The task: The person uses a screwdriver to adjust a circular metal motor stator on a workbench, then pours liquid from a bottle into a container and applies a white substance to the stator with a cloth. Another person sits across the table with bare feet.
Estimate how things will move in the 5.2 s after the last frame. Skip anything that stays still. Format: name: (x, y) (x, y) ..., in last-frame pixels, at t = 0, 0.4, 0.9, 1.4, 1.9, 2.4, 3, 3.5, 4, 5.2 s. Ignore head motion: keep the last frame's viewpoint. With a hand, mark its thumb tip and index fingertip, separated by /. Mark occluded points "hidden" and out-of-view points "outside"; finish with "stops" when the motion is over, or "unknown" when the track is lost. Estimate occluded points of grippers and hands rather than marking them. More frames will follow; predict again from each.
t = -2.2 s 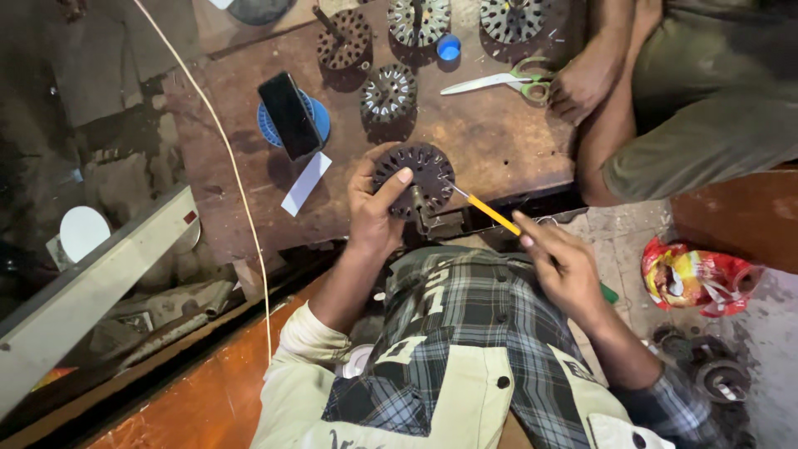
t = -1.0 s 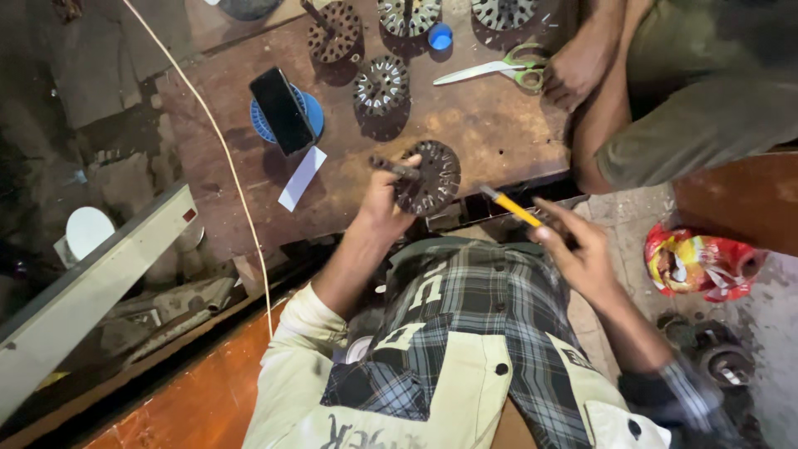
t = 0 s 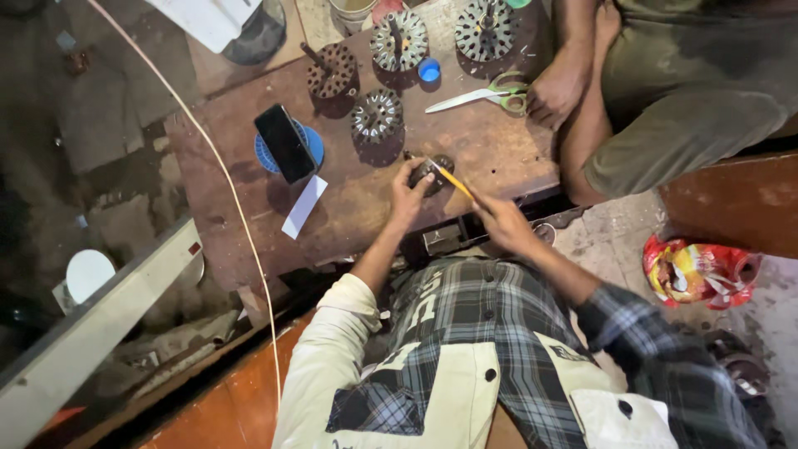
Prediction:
dark round motor stator with shaft: (431, 175) (433, 173) (436, 169) (431, 171) (428, 173) (430, 171) (434, 170) (436, 163) (444, 157) (441, 173)
long yellow screwdriver with green handle: (474, 198) (476, 207) (488, 199) (499, 207) (486, 212) (487, 211) (487, 213) (496, 201) (501, 193) (473, 219)
left hand: (435, 174)/(429, 156) (433, 172)/(421, 159) (436, 169)/(424, 149) (434, 176)/(427, 155) (428, 174)/(413, 164) (430, 172)/(413, 161) (433, 172)/(422, 162) (438, 160)/(427, 151) (446, 155)/(440, 137) (442, 182)/(430, 159)
right hand: (475, 205)/(469, 180) (479, 220)/(469, 191) (470, 195)/(469, 177) (498, 223)/(480, 188) (488, 228)/(469, 195) (485, 225)/(469, 196) (486, 226)/(472, 195) (487, 218)/(474, 178) (491, 207)/(477, 171) (483, 247)/(469, 209)

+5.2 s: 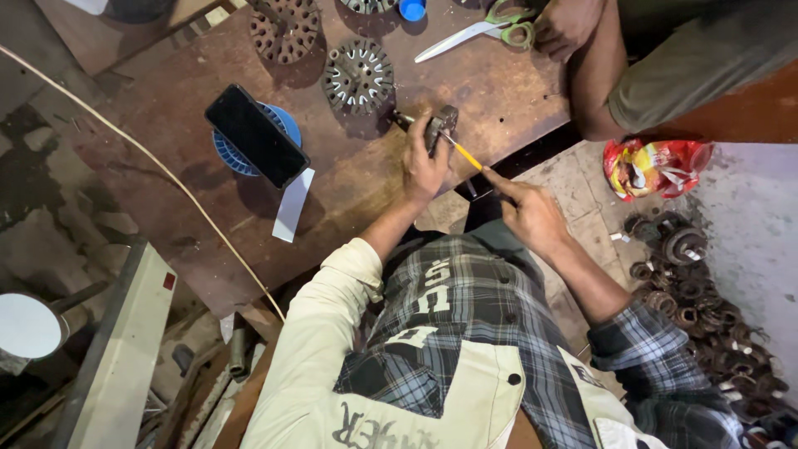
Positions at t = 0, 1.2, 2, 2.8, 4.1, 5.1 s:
dark round motor stator with shaft: (440, 128) (440, 128) (431, 122) (425, 125) stops
long yellow screwdriver with green handle: (491, 177) (508, 211) (490, 191) (517, 194) (509, 181) (519, 176)
left hand: (443, 138)/(426, 114) (444, 130)/(435, 110) (434, 123)/(423, 110) (415, 104)/(419, 102) (419, 125)/(424, 107) (417, 131)/(421, 104)
right hand: (506, 204)/(486, 167) (536, 242)/(526, 218) (518, 234)/(506, 207) (541, 228)/(529, 210) (546, 212)/(531, 194) (555, 198)/(538, 183)

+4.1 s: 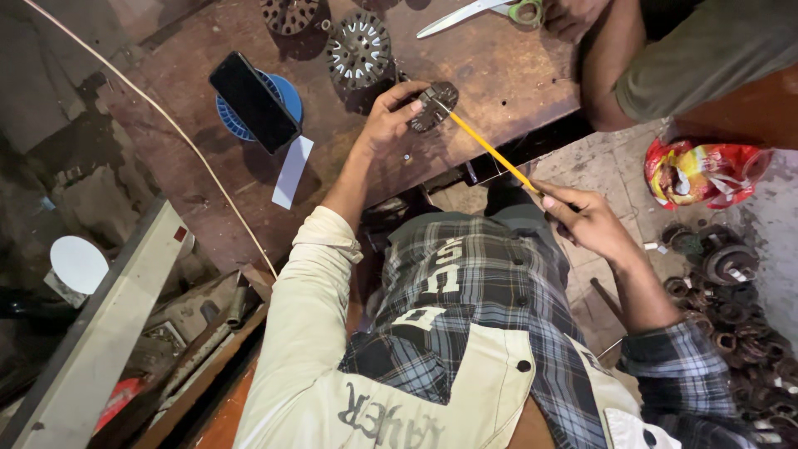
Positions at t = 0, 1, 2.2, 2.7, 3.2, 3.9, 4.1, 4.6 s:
long yellow screwdriver with green handle: (509, 167) (516, 161) (499, 183) (495, 184) (486, 185) (471, 184) (467, 188) (464, 191)
left hand: (420, 104)/(429, 86) (417, 109)/(425, 82) (429, 112)/(431, 87) (427, 112)/(419, 89) (432, 105)/(422, 85) (426, 109)/(419, 85) (426, 102)/(421, 81) (418, 109)/(410, 87)
right hand: (544, 202)/(532, 183) (550, 187)/(537, 171) (523, 216)/(514, 194) (522, 217)/(510, 197) (509, 225)/(502, 204) (488, 233)/(483, 204) (483, 229)/(483, 207) (480, 225)/(476, 206)

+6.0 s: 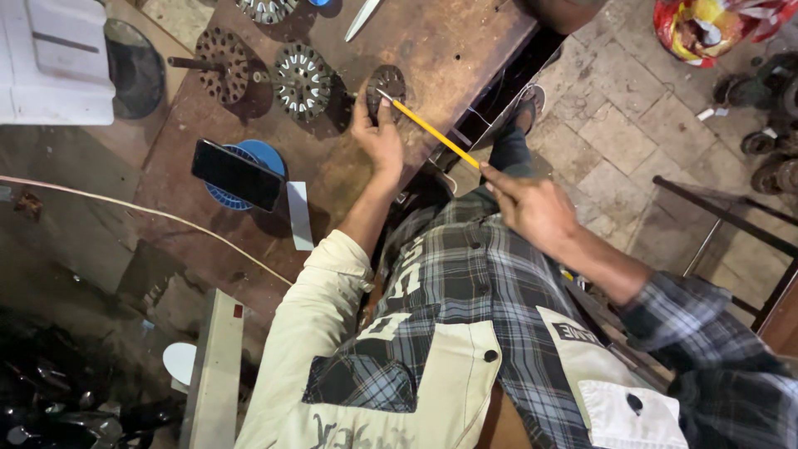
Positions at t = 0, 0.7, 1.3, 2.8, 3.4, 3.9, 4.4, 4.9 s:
dark round motor stator with shaft: (385, 94) (383, 99) (385, 102) (377, 104) (368, 110) (366, 113) (363, 114) (367, 108)
long yellow screwdriver with green handle: (466, 157) (456, 164) (456, 164) (454, 152) (450, 169) (442, 180) (434, 169) (450, 177)
left hand: (385, 99)/(368, 80) (381, 106)/(371, 87) (387, 110)/(371, 90) (377, 108)/(361, 85) (369, 116)/(354, 101) (366, 123)/(352, 104) (363, 122)/(347, 104) (367, 116)/(350, 95)
right hand: (499, 194)/(487, 169) (487, 198)/(479, 175) (489, 196)/(481, 177) (485, 181)/(476, 160) (476, 200)/(472, 180) (477, 207)/(466, 194) (468, 193)/(461, 182) (481, 202)/(476, 187)

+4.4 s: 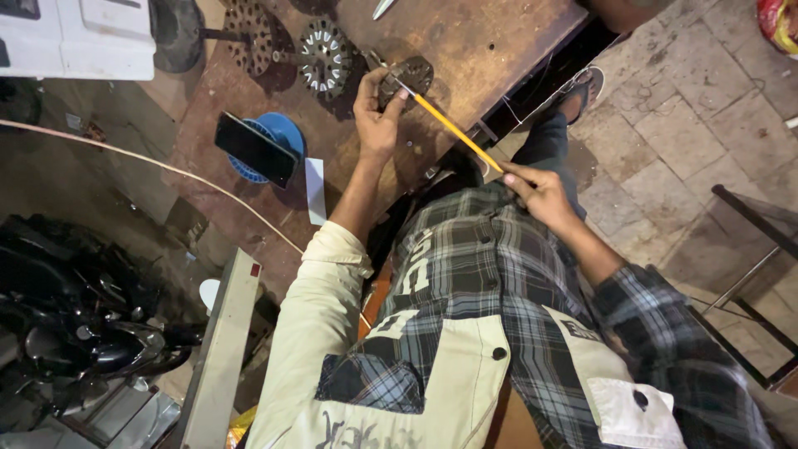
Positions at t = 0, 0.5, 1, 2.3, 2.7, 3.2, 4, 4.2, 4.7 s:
dark round motor stator with shaft: (407, 82) (411, 77) (413, 74) (423, 57) (418, 53) (422, 58) (393, 33) stops
long yellow screwdriver with green handle: (475, 147) (490, 158) (491, 148) (507, 129) (511, 109) (544, 114) (492, 145) (489, 151) (468, 151)
left hand: (406, 90)/(392, 70) (411, 85)/(396, 60) (417, 77)/(401, 56) (426, 57)/(411, 36) (425, 52)/(405, 28) (392, 25)/(397, 44) (442, 160)/(460, 146) (442, 165)/(458, 153) (445, 270)/(452, 274)
right hand: (507, 177)/(501, 164) (520, 188)/(516, 171) (521, 184)/(519, 165) (537, 172)/(527, 149) (546, 150)/(538, 131) (586, 141)/(589, 124) (551, 132)/(544, 132) (539, 133)/(541, 145) (448, 155)/(463, 164)

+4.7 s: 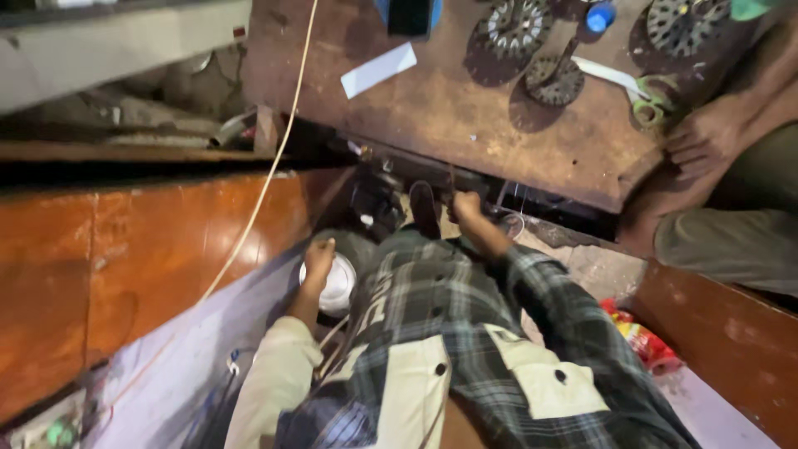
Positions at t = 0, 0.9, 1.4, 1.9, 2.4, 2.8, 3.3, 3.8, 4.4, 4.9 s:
dark round motor stator with shaft: (554, 80) (554, 80) (540, 81) (518, 67) (511, 68) stops
left hand: (337, 229)/(335, 237) (378, 185)/(367, 188) (386, 204)/(379, 213) (380, 273)/(377, 271) (416, 240)/(404, 219) (416, 275)/(398, 262) (396, 299)/(389, 299) (408, 250)/(404, 256) (462, 172)/(446, 149) (450, 170)/(429, 138)
right hand: (442, 176)/(438, 191) (548, 94)/(574, 81) (541, 59)/(536, 61) (502, 93)/(513, 63) (453, 182)/(438, 182) (432, 231)/(403, 241) (503, 209)/(502, 147) (533, 181)/(532, 130) (529, 222)/(527, 196) (523, 213)/(514, 191)

